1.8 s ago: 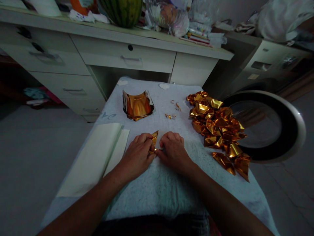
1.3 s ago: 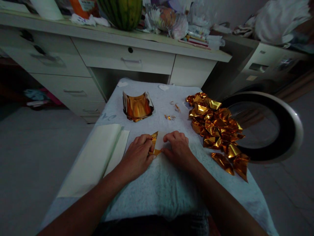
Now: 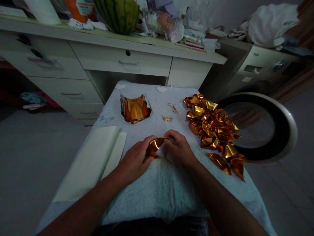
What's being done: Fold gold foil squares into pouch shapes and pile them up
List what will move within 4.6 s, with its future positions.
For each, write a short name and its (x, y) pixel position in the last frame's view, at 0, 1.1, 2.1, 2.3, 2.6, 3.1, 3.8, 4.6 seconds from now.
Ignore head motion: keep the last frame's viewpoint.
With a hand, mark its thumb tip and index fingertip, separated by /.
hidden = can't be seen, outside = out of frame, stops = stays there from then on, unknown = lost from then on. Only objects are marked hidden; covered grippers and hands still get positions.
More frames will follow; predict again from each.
left hand: (151, 157)/(156, 139) (146, 145)/(151, 146) (153, 160)/(155, 154) (154, 158)/(157, 152) (152, 157)/(156, 154) (153, 155)/(157, 154) (155, 159)/(157, 158) (157, 154)/(157, 155)
right hand: (166, 141)/(165, 141) (163, 147)/(160, 150) (165, 157)/(160, 153) (164, 157)/(161, 153) (167, 161)/(162, 153) (170, 157)/(162, 152) (165, 154)/(163, 155) (168, 150)/(162, 151)

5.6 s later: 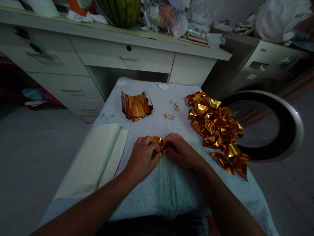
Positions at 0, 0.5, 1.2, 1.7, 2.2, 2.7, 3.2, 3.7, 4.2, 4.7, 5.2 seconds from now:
left hand: (159, 152)/(160, 153) (158, 152)/(159, 153) (158, 152)/(159, 152) (160, 155)/(160, 152) (159, 154)/(160, 152) (159, 154)/(160, 152) (159, 154)/(160, 152) (158, 154)/(159, 152) (157, 155)/(160, 152) (150, 151)/(156, 148) (145, 144)/(149, 145)
right hand: (169, 149)/(164, 149) (168, 149)/(163, 150) (166, 150)/(163, 149) (166, 150)/(163, 149) (164, 151)/(162, 149) (164, 151)/(163, 149) (164, 151)/(162, 150) (167, 150)/(161, 149) (172, 153)/(161, 150) (163, 154)/(161, 153) (164, 152)/(160, 154)

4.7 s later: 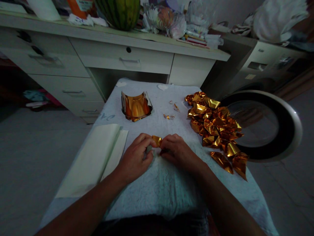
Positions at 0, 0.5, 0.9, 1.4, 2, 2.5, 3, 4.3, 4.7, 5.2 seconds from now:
left hand: (150, 151)/(156, 148) (145, 144)/(149, 145) (146, 146)/(150, 145) (146, 147)/(151, 145) (150, 148)/(152, 148) (149, 148)/(150, 151) (149, 148)/(148, 151) (147, 146)/(144, 148) (147, 146)/(145, 148) (145, 145)/(145, 147)
right hand: (162, 154)/(161, 152) (163, 152)/(160, 154) (162, 154)/(160, 154) (162, 154)/(161, 153) (166, 152)/(163, 151) (165, 150)/(163, 151) (165, 147)/(165, 150) (163, 143)/(169, 149) (164, 144)/(161, 147) (153, 145)/(158, 145)

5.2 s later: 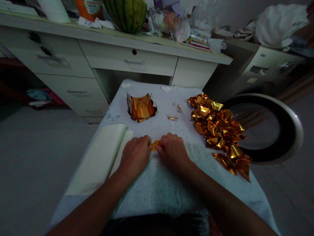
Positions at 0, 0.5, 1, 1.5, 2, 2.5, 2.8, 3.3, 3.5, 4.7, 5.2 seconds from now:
folded gold foil piece: (156, 146) (156, 144) (159, 146) (159, 146) (160, 146) (158, 144) (157, 146) (157, 146) (157, 146) (159, 141) (160, 140)
left hand: (149, 145)/(149, 147) (149, 147)/(153, 148) (148, 147)/(156, 143) (148, 147)/(157, 144) (147, 147)/(157, 144) (158, 148)/(157, 145) (151, 147)/(158, 144) (146, 148)/(159, 147) (148, 151)/(159, 145) (152, 140)/(156, 137) (152, 139)/(156, 137)
right hand: (157, 145)/(162, 146) (153, 147)/(161, 145) (161, 145)/(167, 139) (170, 147)/(170, 137) (174, 144)/(171, 141) (164, 147)/(162, 148) (165, 148)/(161, 148) (166, 149)/(162, 148) (165, 152)/(163, 147) (168, 142)/(165, 142) (168, 140)/(165, 140)

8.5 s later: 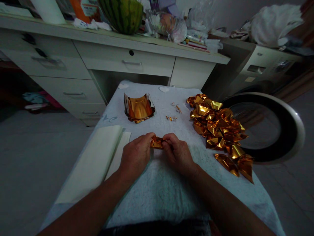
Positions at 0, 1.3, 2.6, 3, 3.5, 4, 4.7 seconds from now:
folded gold foil piece: (157, 142) (157, 145) (163, 143) (164, 146) (162, 145) (164, 143) (158, 144)
left hand: (150, 141)/(155, 137) (150, 137)/(156, 139) (157, 146)/(154, 144) (157, 147)/(154, 146) (156, 147)/(153, 146) (152, 150)/(158, 148) (152, 141)/(155, 141)
right hand: (164, 144)/(162, 143) (167, 146)/(165, 146) (173, 144)/(171, 141) (173, 146)/(172, 143) (172, 146)/(171, 140) (169, 139)/(170, 141) (164, 145)/(165, 145)

